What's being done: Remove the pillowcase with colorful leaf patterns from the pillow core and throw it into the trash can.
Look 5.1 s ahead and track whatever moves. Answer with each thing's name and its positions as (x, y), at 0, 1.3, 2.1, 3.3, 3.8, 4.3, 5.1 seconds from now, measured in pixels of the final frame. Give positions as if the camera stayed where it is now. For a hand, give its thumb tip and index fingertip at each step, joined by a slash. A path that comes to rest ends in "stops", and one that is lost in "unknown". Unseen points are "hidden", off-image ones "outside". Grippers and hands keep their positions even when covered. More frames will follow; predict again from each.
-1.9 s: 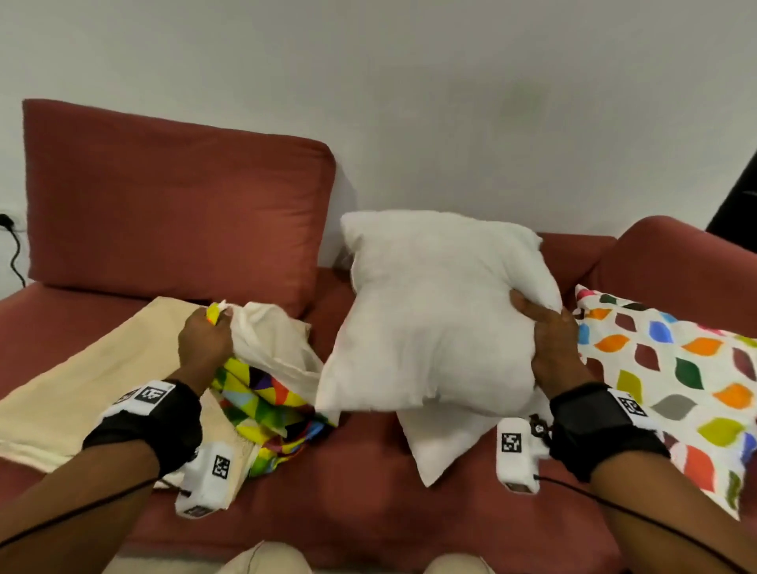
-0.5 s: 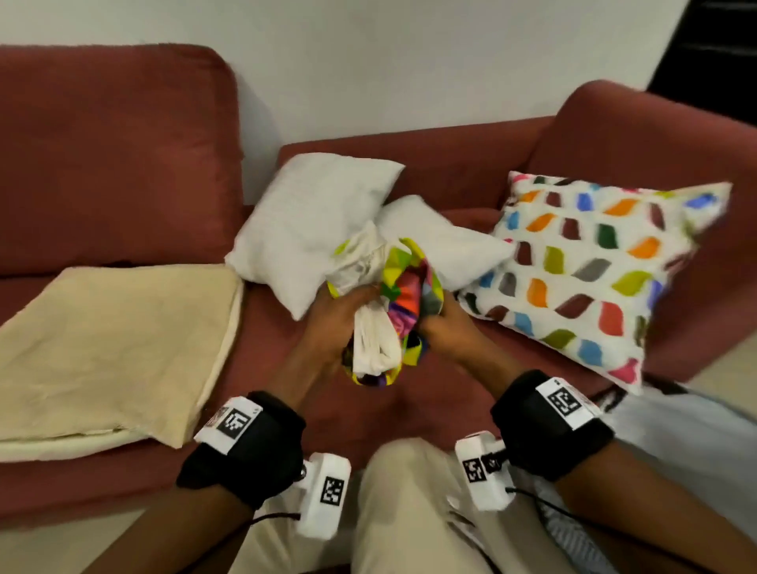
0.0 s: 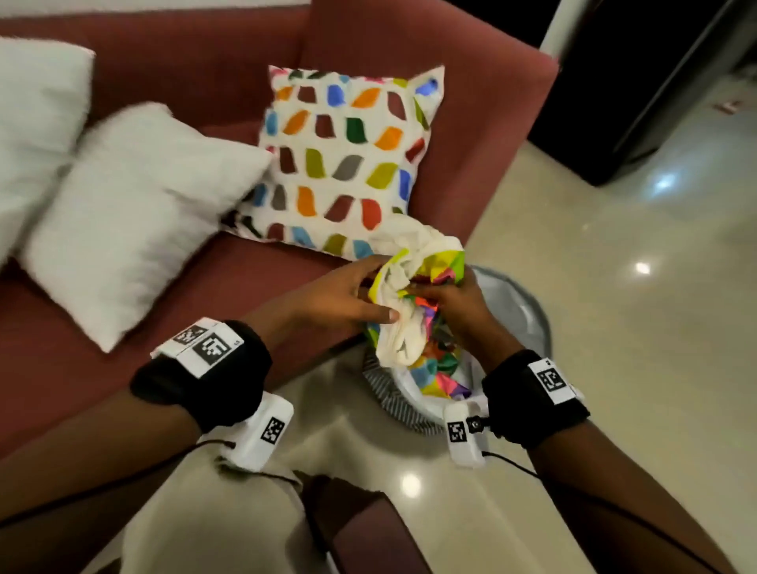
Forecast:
multicolored geometric pillowcase: (416, 290) (396, 377) hidden hidden hidden hidden hidden
leaf-patterned pillowcase: (337, 163) (227, 52) outside outside (12, 458) (15, 450) (20, 452)
left hand: (394, 315)/(403, 271) (91, 119)/(97, 108) outside outside (20, 338)/(46, 307) (74, 323)/(74, 293) (64, 288)/(73, 298)
right hand: (407, 288)/(414, 266) (214, 117)/(216, 40) outside outside (32, 355)/(37, 332) (87, 369)/(75, 287) (109, 289)/(100, 299)

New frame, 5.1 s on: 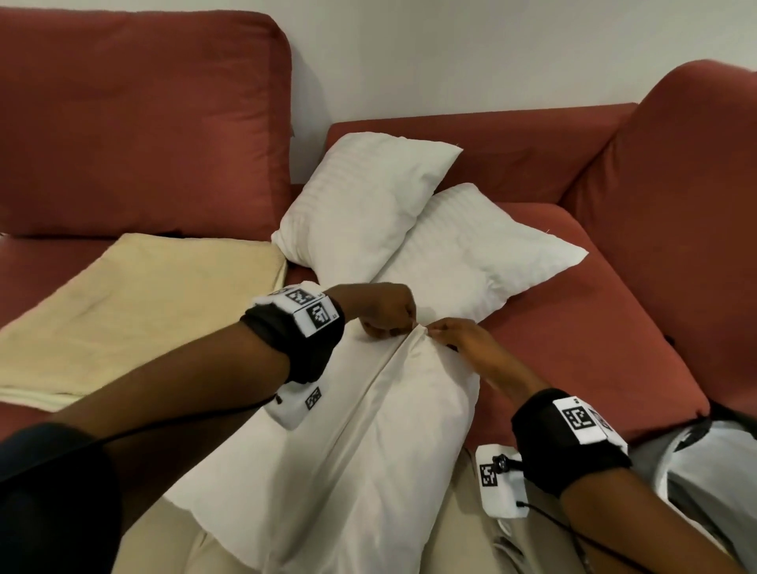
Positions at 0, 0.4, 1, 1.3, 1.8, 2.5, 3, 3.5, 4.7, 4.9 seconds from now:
leaf-patterned pillowcase: (343, 438) (349, 446) (376, 415) (383, 436) (401, 441) (392, 438) (399, 435) (395, 438) (295, 468) (322, 456)
left hand: (408, 325)/(406, 334) (409, 328)/(410, 334) (378, 249)/(383, 248) (366, 291)/(376, 296) (351, 380)/(362, 389) (347, 426)/(351, 440) (338, 444)/(341, 454) (318, 465)/(325, 461) (225, 463)/(256, 447) (356, 455)/(376, 439)
right hand: (430, 335)/(421, 340) (436, 341)/(424, 336) (407, 238)/(411, 225) (439, 253)/(434, 249) (407, 375)/(391, 347) (421, 396)/(419, 367) (391, 397)/(404, 387) (386, 426)/(399, 393) (328, 533)/(338, 430) (455, 524)/(446, 425)

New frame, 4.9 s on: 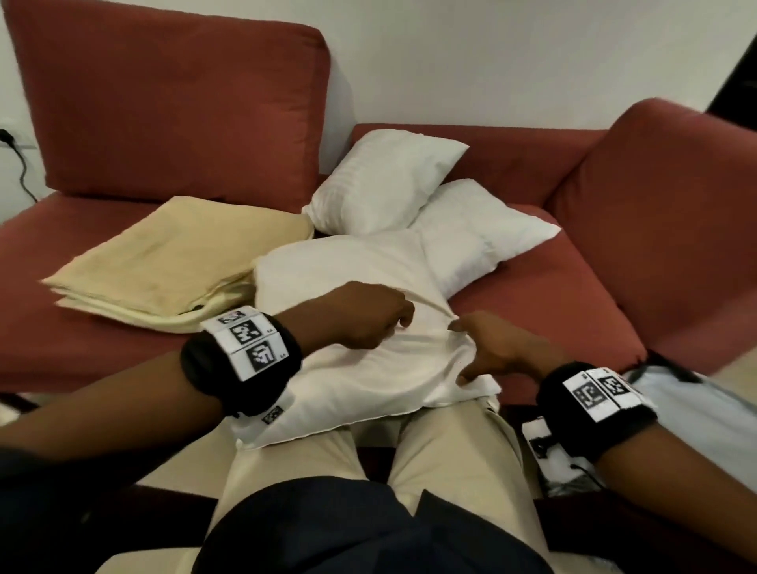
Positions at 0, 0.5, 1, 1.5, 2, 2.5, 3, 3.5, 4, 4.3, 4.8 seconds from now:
leaf-patterned pillowcase: (361, 337) (369, 340) (363, 300) (352, 312) (381, 262) (397, 285) (411, 297) (417, 311) (387, 209) (380, 245) (370, 237)
white pillow core: hidden (374, 303) (415, 269) (397, 243) (416, 164) (400, 189) (407, 211) (416, 217) (480, 172) (473, 236) (465, 231)
left hand: (389, 329)/(401, 324) (419, 339)/(419, 337) (363, 211)/(372, 213) (377, 203)/(387, 206) (323, 216)/(342, 177) (342, 195)/(359, 185) (319, 230)/(336, 207) (340, 269)/(352, 269) (348, 178)/(299, 147) (323, 241)/(325, 259) (268, 215)/(274, 232)
right hand: (455, 384)/(448, 328) (447, 347)/(464, 357) (439, 325)/(450, 336) (390, 249)/(414, 216) (417, 180)/(441, 180) (410, 199)/(386, 178) (434, 206)/(447, 221) (451, 209)/(466, 214) (481, 153)/(485, 162) (464, 223)/(467, 232) (436, 281)/(442, 269)

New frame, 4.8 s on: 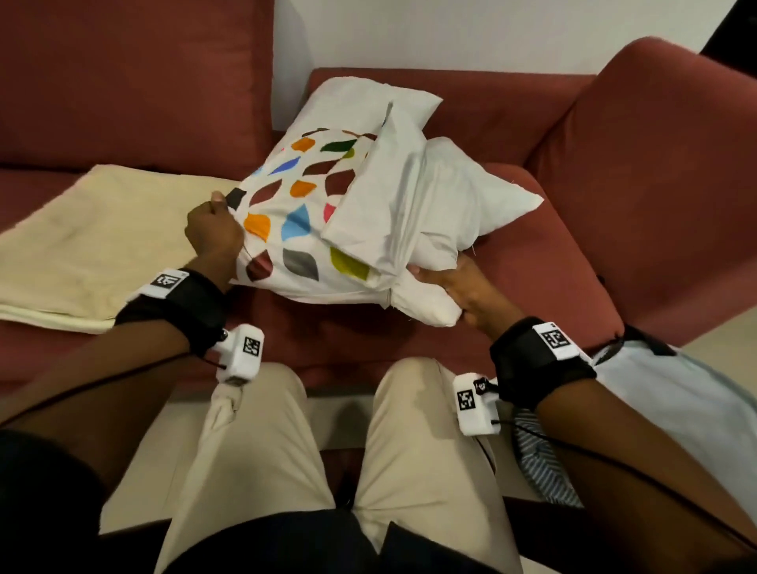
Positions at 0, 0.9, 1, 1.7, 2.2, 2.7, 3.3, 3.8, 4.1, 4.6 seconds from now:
leaf-patterned pillowcase: (331, 219) (325, 271) (326, 272) (283, 291) (282, 297) (323, 240) (513, 207) (684, 368) (639, 434) hidden
white pillow core: (440, 213) (423, 310) (425, 313) (403, 283) (411, 255) (506, 164) (489, 151) stops
left hand: (205, 195)/(218, 213) (355, 162)/(343, 165) (360, 174)/(349, 192) (267, 189)/(252, 197) (286, 212)/(279, 220) (339, 127)/(336, 128) (542, 140)/(544, 160) (655, 382)/(667, 364) (603, 348)/(596, 330) (418, 243)/(416, 231)
right hand: (407, 273)/(415, 255) (398, 216)/(429, 166) (391, 218)/(420, 181) (463, 248)/(482, 231) (481, 190)/(495, 162) (468, 195)/(522, 171) (557, 250)/(543, 249) (707, 354)/(705, 357) (648, 426)/(677, 407) (479, 258)/(479, 247)

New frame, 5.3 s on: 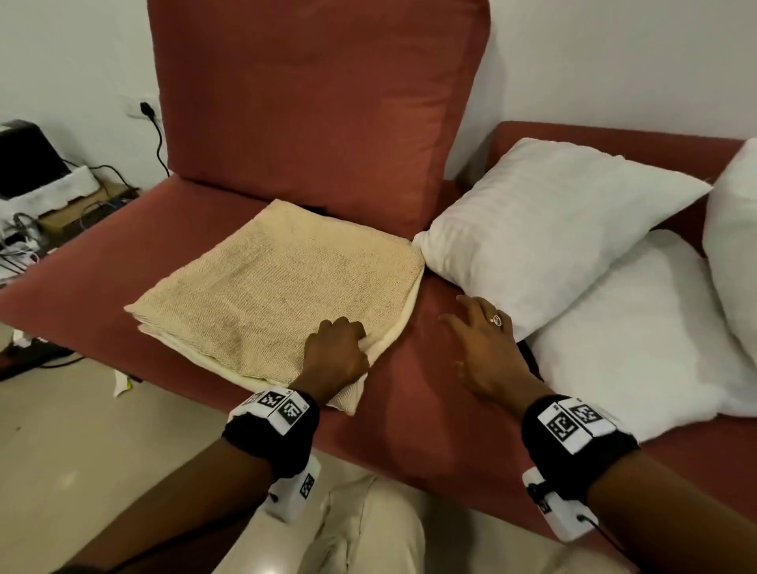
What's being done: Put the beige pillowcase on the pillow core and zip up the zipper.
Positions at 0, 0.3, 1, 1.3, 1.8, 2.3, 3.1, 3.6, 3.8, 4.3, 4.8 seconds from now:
white pillow core: (556, 225) (556, 225) (556, 225) (556, 225) (556, 225) (551, 210) (691, 295) outside outside outside outside
beige pillowcase: (284, 296) (272, 284) (352, 437) (401, 353) (449, 365) (419, 344) (414, 369) (414, 341) stops
left hand: (368, 345)/(361, 333) (339, 269)/(339, 272) (220, 180)/(179, 113) outside (493, 382)/(470, 304) (471, 412)/(441, 338) (467, 325)/(451, 331) outside/(418, 498) outside/(456, 479) (417, 569)/(472, 496) (485, 523)/(489, 448)
right hand: (459, 367)/(439, 320) (403, 346)/(411, 290) (525, 270)/(518, 299) (551, 276)/(505, 291) (517, 423)/(532, 413) (545, 235)/(555, 259) outside outside (633, 549)/(645, 466) (521, 493)/(530, 393) (505, 568)/(516, 461)

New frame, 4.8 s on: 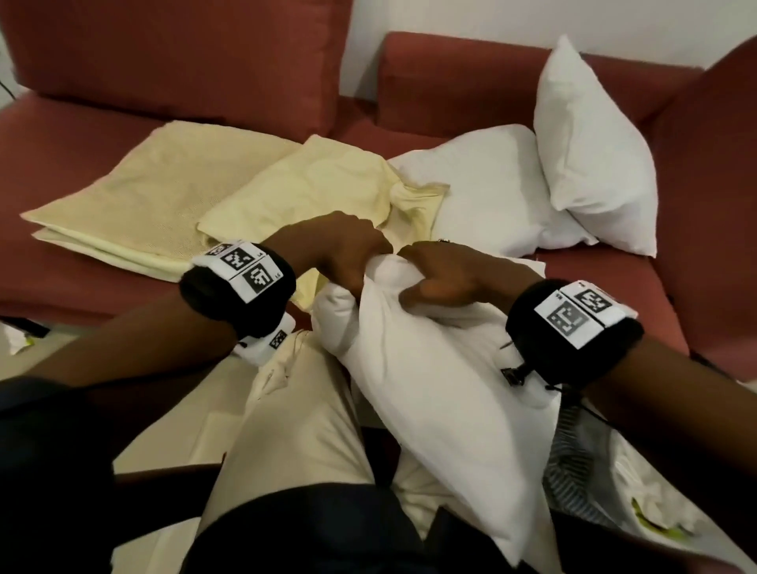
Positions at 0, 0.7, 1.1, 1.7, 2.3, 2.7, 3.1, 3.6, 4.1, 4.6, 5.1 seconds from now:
white pillow core: (450, 385) (493, 384) (535, 277) (489, 282) (589, 335) (614, 339) (677, 373) (490, 335) (456, 326) (504, 345) (623, 427)
beige pillowcase: (325, 201) (325, 201) (315, 224) (305, 178) (443, 93) (476, 92) (428, 182) (467, 169) (423, 199) (426, 201) (433, 169)
left hand: (374, 299)/(379, 264) (399, 254)/(404, 230) (341, 281)/(332, 270) (359, 204)/(400, 151) (479, 158)/(603, 29) (406, 184)/(536, 97) (452, 184)/(596, 128) (397, 271)/(446, 209) (374, 267)/(429, 243) (466, 241)/(473, 224) (470, 212)/(446, 190)
right hand: (385, 311)/(396, 266) (404, 320)/(399, 215) (453, 287)/(410, 196) (412, 253)/(410, 159) (483, 168)/(577, 66) (532, 169)/(591, 125) (469, 246)/(484, 182) (486, 189)/(492, 158) (426, 242)/(443, 209) (515, 294)/(548, 266) (451, 317)/(468, 233)

